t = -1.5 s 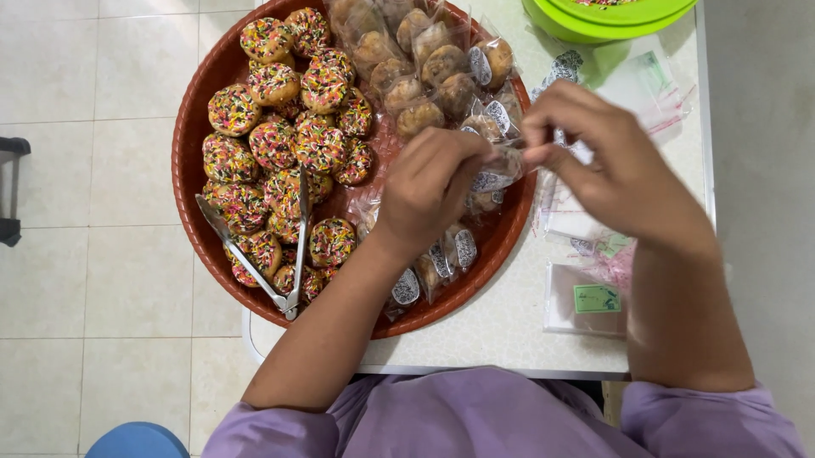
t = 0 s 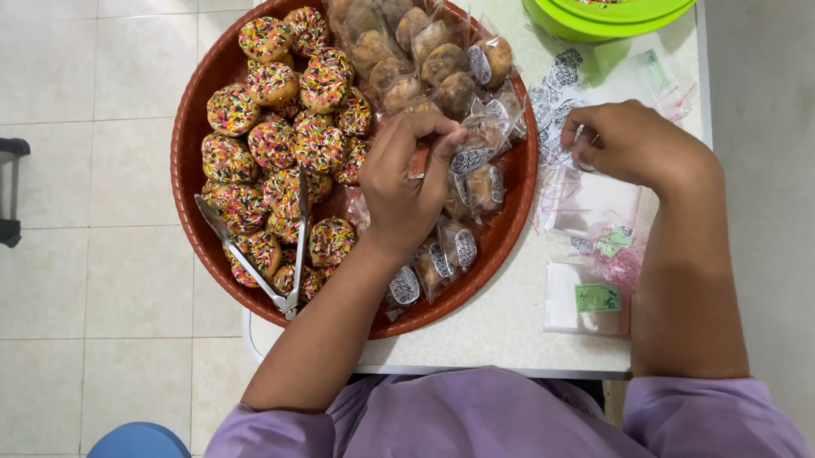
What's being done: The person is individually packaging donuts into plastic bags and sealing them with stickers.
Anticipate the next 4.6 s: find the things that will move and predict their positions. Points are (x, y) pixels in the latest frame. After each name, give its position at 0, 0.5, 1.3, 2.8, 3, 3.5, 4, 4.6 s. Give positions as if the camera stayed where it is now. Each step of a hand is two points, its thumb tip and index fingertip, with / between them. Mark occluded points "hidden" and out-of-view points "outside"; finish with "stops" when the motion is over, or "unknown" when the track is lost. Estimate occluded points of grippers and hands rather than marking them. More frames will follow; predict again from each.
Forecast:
bagged sugar-dusted donut: (478, 140) (476, 137) (478, 127) (471, 123) (468, 115) (464, 101) (466, 91) (474, 122)
left hand: (454, 129)/(451, 135) (445, 122)/(442, 123) (446, 118)/(439, 103) (432, 109)/(435, 120) (435, 108)/(437, 117) (429, 110)/(427, 128) (429, 121)/(426, 141) (435, 141)/(422, 160)
right hand: (585, 151)/(571, 155) (512, 123)/(505, 112) (507, 94)/(515, 97) (504, 95)/(499, 102) (503, 94)/(499, 103) (509, 92)/(500, 101) (508, 107)/(511, 124) (513, 136)/(523, 147)

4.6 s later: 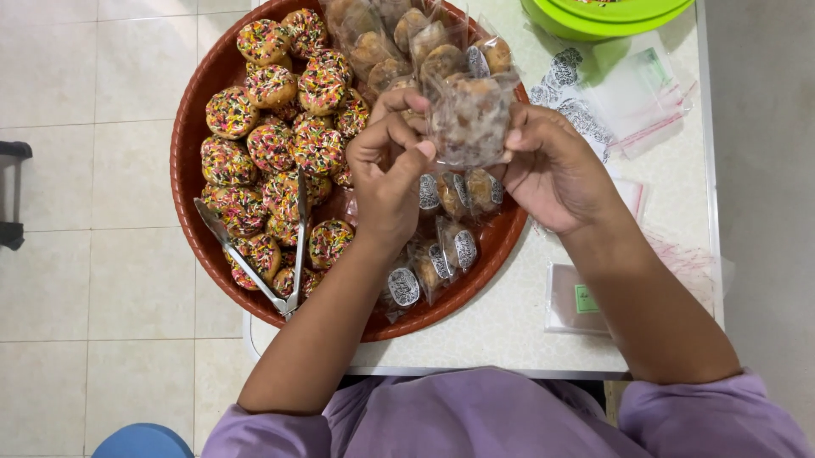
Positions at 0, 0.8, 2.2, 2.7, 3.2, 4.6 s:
bagged sugar-dusted donut: (469, 123) (518, 159) (489, 226) stops
bagged golden donut: (453, 90) (453, 90) (453, 90) (445, 89) (463, 135) (487, 155)
left hand: (430, 143)/(418, 161) (498, 175)/(506, 145) (401, 145)/(424, 122) (406, 137)/(413, 95) (497, 156)/(475, 124) (503, 187)/(494, 154)
right hand: (509, 136)/(519, 148) (523, 114)/(496, 106) (524, 96)/(522, 87) (480, 58)/(472, 65) (488, 96)/(504, 95) (570, 81)/(584, 70)

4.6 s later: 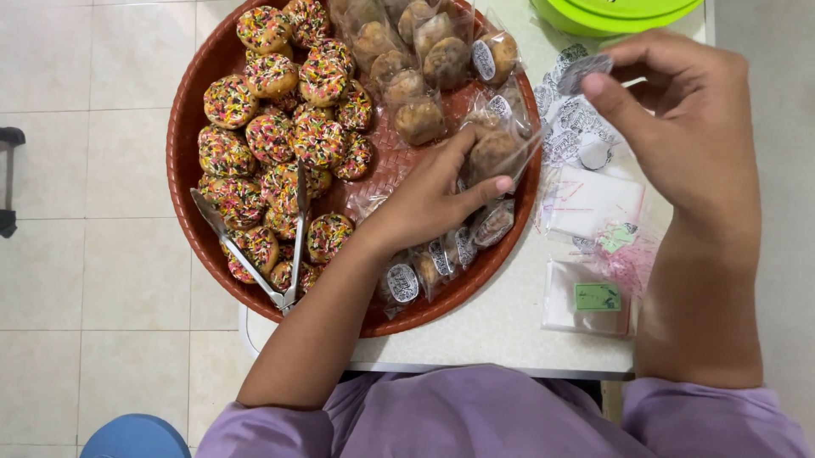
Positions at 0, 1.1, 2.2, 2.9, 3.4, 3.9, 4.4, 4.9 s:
bagged golden donut: (497, 153) (508, 171) (515, 159) (517, 156) (512, 155) (502, 167) (490, 177) (487, 174)
black-and-white oval label: (585, 74) (516, 183) (507, 174) (509, 174) (508, 175) (494, 179) (489, 170) (483, 160)
left hand: (510, 185)/(501, 151) (517, 199)/(521, 159) (510, 178)/(527, 146) (495, 146)/(492, 130) (487, 139)/(480, 133) (490, 144)/(490, 144) (484, 146)/(477, 154) (491, 147)/(489, 147)
right hand: (582, 78)/(597, 66) (549, 163)/(533, 169) (544, 149)/(561, 135) (537, 138)/(562, 145) (543, 141)/(563, 138) (515, 147)/(498, 135) (485, 167)/(488, 143) (498, 154)/(512, 162)

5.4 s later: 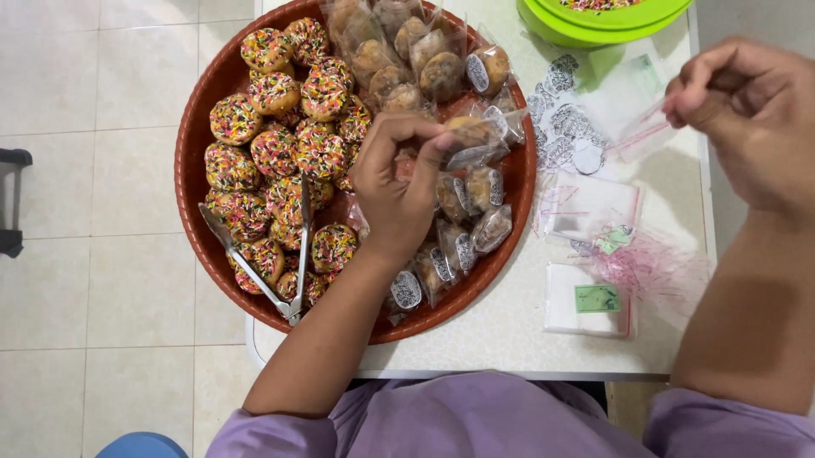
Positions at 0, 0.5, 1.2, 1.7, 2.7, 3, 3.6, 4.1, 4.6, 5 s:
pink-edged adhesive backing strip: (644, 129) (571, 208) hidden hidden hidden hidden hidden hidden hidden hidden
left hand: (447, 134)/(441, 136) (451, 135)/(445, 138) (452, 134)/(449, 138) (430, 123)/(424, 125) (432, 119)/(428, 120) (432, 118)/(429, 125) (427, 117)/(425, 129) (430, 117)/(429, 127) stops
right hand: (668, 93)/(686, 96) (571, 197)/(575, 200) (580, 154)/(584, 129) (503, 118)/(504, 109) (502, 101)/(498, 101) (504, 102)/(500, 110) (499, 104)/(508, 114) (503, 101)/(512, 112) (497, 106)/(498, 109) (500, 108)/(502, 112)

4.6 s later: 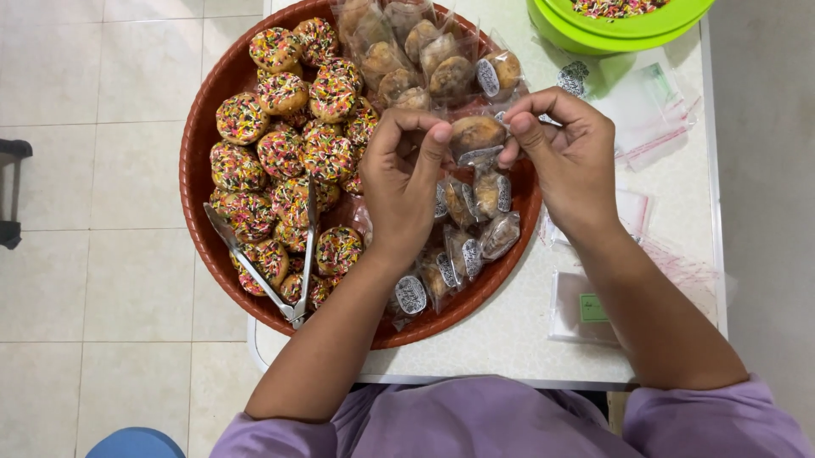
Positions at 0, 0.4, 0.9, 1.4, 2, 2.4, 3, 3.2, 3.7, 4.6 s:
bagged golden donut: (478, 135) (480, 134) (476, 131) (475, 129) (470, 104) (476, 111) (480, 134) (490, 141) (530, 168) (475, 149)
black-and-white oval label: (480, 156) (482, 156) hidden hidden hidden hidden hidden hidden hidden (463, 160)
left hand: (443, 127)/(440, 137) (445, 126)/(444, 135) (445, 125)/(441, 137) (448, 128)/(443, 135) (435, 130)/(434, 140) (440, 137)/(434, 154) (476, 154)/(470, 106) (487, 178)/(477, 113) (507, 180)/(502, 126) (405, 146)/(390, 112)
right hand: (509, 116)/(509, 118) (512, 117)/(513, 122) (516, 111)/(512, 121) (519, 108)/(508, 122) (516, 117)/(514, 133) (513, 129)/(518, 144) (510, 150)/(533, 162) (529, 118)/(534, 133) (539, 137)/(499, 121) (467, 158)/(473, 130)

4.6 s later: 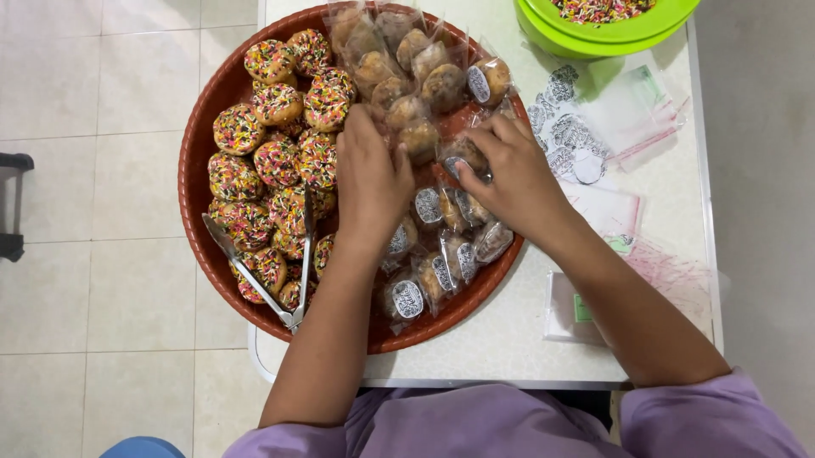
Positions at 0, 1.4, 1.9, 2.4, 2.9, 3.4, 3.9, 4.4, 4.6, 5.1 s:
bagged golden donut: (467, 155) hidden hidden hidden hidden hidden hidden (448, 151) stops
bagged golden donut: (416, 139) (472, 153) (496, 161) (474, 143) (478, 149) (479, 149) (487, 156) (504, 184) (506, 189) (502, 198)
black-and-white oval label: hidden hidden hidden hidden (565, 135) (576, 122) (596, 108) (596, 114) (565, 161) (533, 204)
left hand: (399, 154)/(383, 122) (437, 148)/(438, 150) (507, 192)/(485, 152) (484, 163)/(460, 135) (489, 167)/(471, 140) (490, 169)/(471, 139) (497, 177)/(477, 150) (511, 212)/(497, 172) (514, 217)/(504, 176) (518, 223)/(512, 185)
right hand: (460, 165)/(465, 137) (502, 178)/(491, 124) (541, 172)/(523, 124) (583, 150)/(563, 123) (572, 135)/(574, 131) (576, 130)/(573, 123) (600, 115)/(607, 76) (601, 118)/(631, 86) (573, 150)/(563, 143) (541, 201)/(533, 186)

